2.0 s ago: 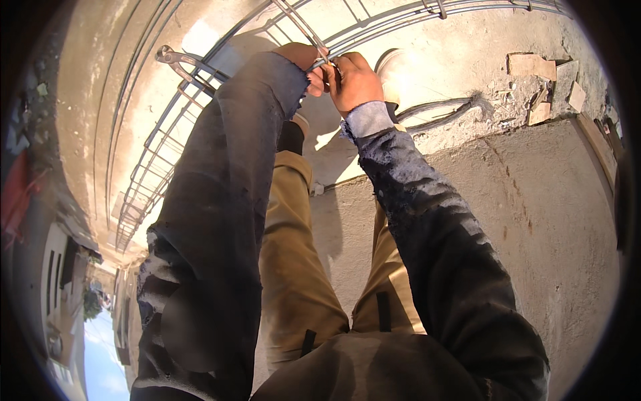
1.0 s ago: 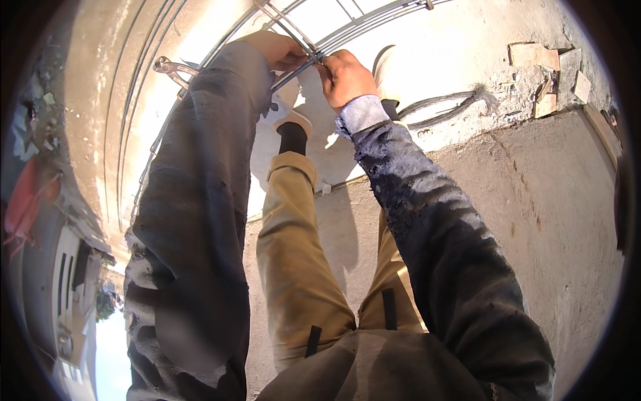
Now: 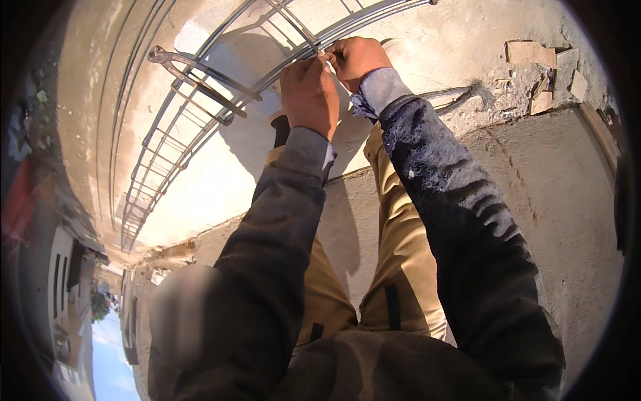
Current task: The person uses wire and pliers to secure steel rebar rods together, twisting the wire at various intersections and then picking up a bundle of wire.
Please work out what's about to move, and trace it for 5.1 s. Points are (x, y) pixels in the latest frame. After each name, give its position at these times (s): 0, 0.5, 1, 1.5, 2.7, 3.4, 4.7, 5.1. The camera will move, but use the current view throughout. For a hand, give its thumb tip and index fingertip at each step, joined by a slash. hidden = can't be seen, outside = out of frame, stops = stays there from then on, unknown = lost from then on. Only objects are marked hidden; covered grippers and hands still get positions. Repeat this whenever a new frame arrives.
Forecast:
steel pincer pliers with black handles: (198, 77) (198, 77) (198, 77) (198, 77) (198, 77) (212, 64) (343, 90) (328, 103)
thin piece of tie wire: (324, 55) (320, 73) (324, 65) (320, 66) (343, 55) (377, 72) (337, 119) (335, 157)
left hand: (329, 70)/(326, 57) (306, 68)/(301, 56) (319, 62)/(315, 53) (309, 60)/(308, 60) (289, 79)/(291, 72) (393, 94)/(398, 90) (381, 159)/(362, 146) (360, 208)/(345, 186)
right hand: (335, 57)/(337, 53) (315, 85)/(316, 77) (327, 53)/(329, 65) (332, 49)/(322, 63) (340, 48)/(330, 56) (226, 96)/(229, 69) (377, 129)/(375, 114) (358, 127)/(350, 111)

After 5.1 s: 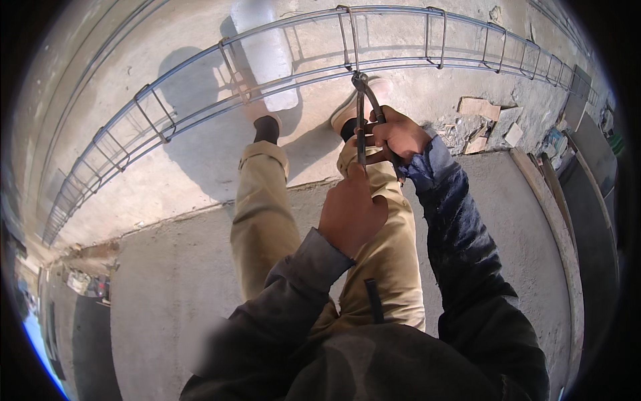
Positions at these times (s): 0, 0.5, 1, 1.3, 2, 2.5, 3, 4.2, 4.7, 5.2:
steel pincer pliers with black handles: (369, 113) (361, 127) (370, 114) (373, 131) (379, 117) (381, 116) (383, 119) (373, 131) (376, 121) (374, 131)
thin piece of tie wire: (359, 155) (357, 195) hidden hidden hidden hidden hidden hidden hidden hidden
left hand: (375, 197)/(361, 180) (366, 230)/(356, 216) (369, 93)/(371, 100) (383, 85)/(378, 96) (383, 86)/(385, 101) (393, 93)/(389, 101) (384, 90)/(385, 97) (376, 93)/(373, 107) (384, 91)/(379, 99) (376, 95)/(374, 98)
right hand: (377, 137)/(367, 124) (360, 145)/(344, 126) (377, 149)/(389, 136) (370, 152)/(365, 143) (386, 156)/(404, 146) (392, 160)/(401, 145) (386, 164)/(404, 150) (384, 144)/(357, 141) (371, 164)/(388, 145) (391, 172)/(378, 147)

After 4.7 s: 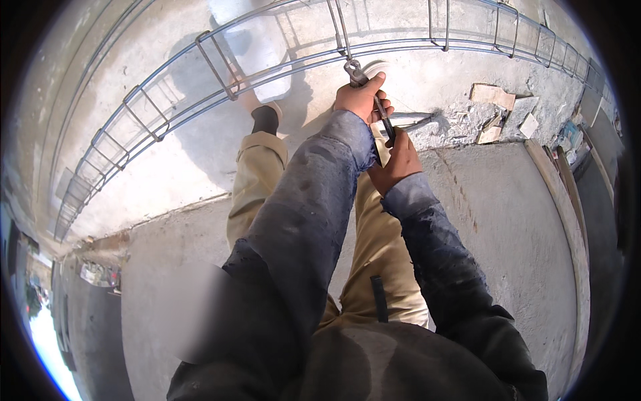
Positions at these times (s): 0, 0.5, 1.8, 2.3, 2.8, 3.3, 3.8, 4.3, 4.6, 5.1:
steel pincer pliers with black handles: (374, 110) (371, 121) (370, 125) (369, 120) (370, 121) (372, 116) (365, 142) (261, 147) (224, 68) (211, 47)
thin piece of tie wire: hidden hidden (345, 63) (298, 73) (324, 116) (352, 167) (377, 220) (231, 180) (152, 179) (219, 148)
left hand: (382, 77)/(378, 85) (373, 81)/(371, 85) (350, 61)/(341, 52) (303, 73)/(302, 70) (331, 85)/(341, 89) (364, 80)/(368, 86) (348, 115)/(358, 114) (216, 141)/(227, 139) (128, 152)/(134, 142) (173, 111)/(182, 100)
right hand: (370, 157)/(389, 135) (389, 167)/(375, 139) (387, 164)/(371, 128) (383, 139)/(369, 133) (385, 171)/(369, 130) (365, 146)/(372, 148) (357, 174)/(363, 154) (307, 190)/(281, 156) (271, 102)/(256, 78) (252, 90)/(252, 76)

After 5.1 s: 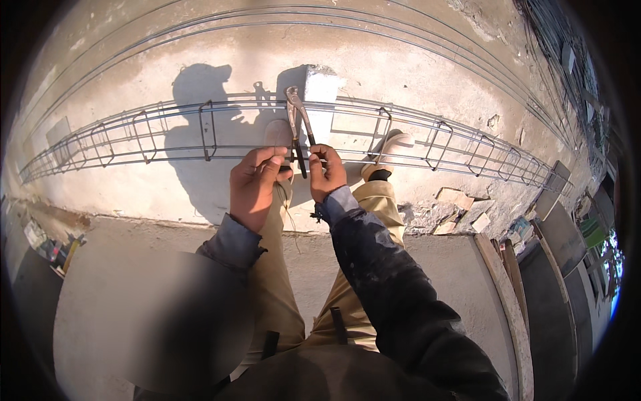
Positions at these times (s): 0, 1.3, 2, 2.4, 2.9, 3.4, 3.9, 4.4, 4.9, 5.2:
thin piece of tie wire: (283, 195) (361, 112) (373, 124) (371, 117) (364, 115) (369, 112) (368, 114) (383, 111) (386, 89) (346, 69)
left hand: (275, 157)/(281, 151) (368, 121)/(360, 102) (379, 122)/(367, 128) (375, 126)/(365, 129) (361, 130)/(358, 128) (378, 124)/(371, 134) (368, 109)/(364, 114) (383, 117)/(386, 116) (377, 111)/(384, 111) (378, 107)/(375, 102)
right hand: (312, 162)/(315, 152) (369, 128)/(364, 123) (374, 127)/(368, 124) (373, 126)/(371, 127) (369, 122)/(366, 126) (368, 123)/(369, 131) (370, 125)/(368, 128) (396, 127)/(392, 127) (387, 69)/(385, 65) (443, 116)/(442, 104)

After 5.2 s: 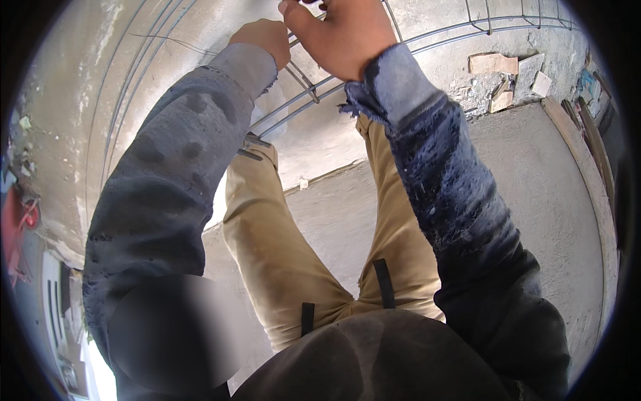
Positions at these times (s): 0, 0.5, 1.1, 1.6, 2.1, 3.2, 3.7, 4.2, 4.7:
steel pincer pliers with black handles: (243, 145) (243, 145) (219, 136) (357, 118) outside outside outside outside outside
thin piece of tie wire: (205, 50) hidden hidden (278, 51) (270, 87) hidden hidden hidden hidden
left hand: (275, 41)/(272, 36) (242, 51)/(245, 46) (269, 48)/(263, 48) (267, 52)/(259, 62) (282, 79)/(289, 76) (271, 23)/(278, 21) (261, 25)/(284, 8) (263, 17)/(281, 16) (262, 30)/(276, 14)
right hand: (293, 12)/outside (283, 179)/(279, 160) (242, 159)/(236, 145) (370, 164)/(358, 144) outside outside outside outside outside

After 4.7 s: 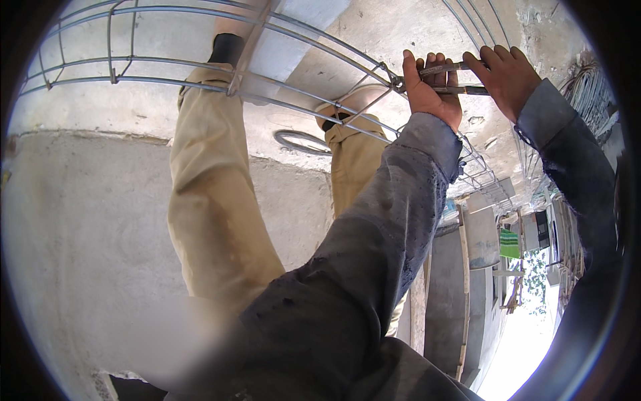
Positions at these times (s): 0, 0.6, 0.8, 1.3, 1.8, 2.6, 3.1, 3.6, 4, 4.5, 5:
steel pincer pliers with black handles: (451, 79) (447, 109) (448, 119) (331, 164) (338, 114) (361, 102) stops
thin piece of tie wire: hidden hidden hidden (318, 169) (300, 172) (360, 197) (410, 255) (380, 159) (391, 123) (392, 132) (383, 134)
left hand: (404, 57)/(422, 68) (423, 71)/(427, 84) (434, 76)/(435, 91) (309, 116)/(334, 111) (334, 100)/(332, 92) (391, 187)/(384, 175) (429, 243)/(428, 241) (397, 157)/(390, 150) (415, 125)/(395, 128) (398, 139)/(392, 146) (379, 142)/(367, 144)
right hand: (491, 89)/(473, 67) (486, 136)/(479, 99) (471, 159)/(463, 132) (318, 207)/(328, 165) (312, 149)/(333, 128) (344, 204)/(341, 184) (401, 257)/(395, 265) (373, 163)/(372, 158) (386, 121)/(385, 114) (383, 127)/(385, 120) (386, 132)/(390, 125)

